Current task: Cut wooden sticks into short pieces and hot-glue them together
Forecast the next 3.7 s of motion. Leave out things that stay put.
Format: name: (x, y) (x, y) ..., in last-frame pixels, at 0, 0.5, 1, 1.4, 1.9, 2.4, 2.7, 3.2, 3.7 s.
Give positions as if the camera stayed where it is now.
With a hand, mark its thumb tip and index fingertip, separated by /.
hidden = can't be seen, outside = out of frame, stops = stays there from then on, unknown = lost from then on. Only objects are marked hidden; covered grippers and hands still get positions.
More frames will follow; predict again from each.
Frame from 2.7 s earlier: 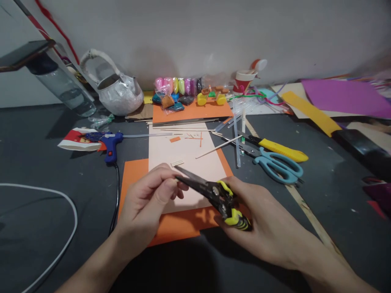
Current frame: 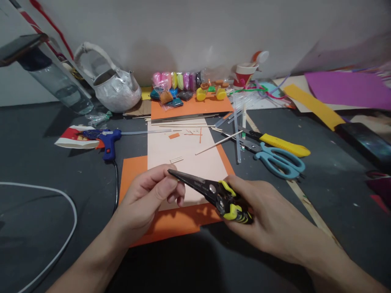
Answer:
black and yellow snips: (216, 192) (215, 193) (216, 191) (225, 167) (223, 167) (228, 162) (236, 154) (239, 178) (237, 190)
short wooden stick piece: (177, 161) (177, 161) (177, 161) (177, 161) (177, 161) (177, 161) (177, 161) (180, 171) (176, 181)
left hand: (179, 174)/(180, 192) (177, 174)/(182, 186) (177, 173)/(181, 187) (186, 178)/(184, 183) (182, 180)/(179, 185) (168, 169)/(170, 170) (176, 176)/(175, 180) (172, 170)/(174, 174) (181, 173)/(179, 180)
right hand: (225, 209)/(230, 207) (215, 210)/(227, 205) (223, 205)/(230, 205) (221, 186)/(240, 182) (219, 184)/(237, 181) (225, 179)/(247, 176) (231, 173)/(247, 166) (243, 190)/(260, 187) (224, 149)/(225, 148)

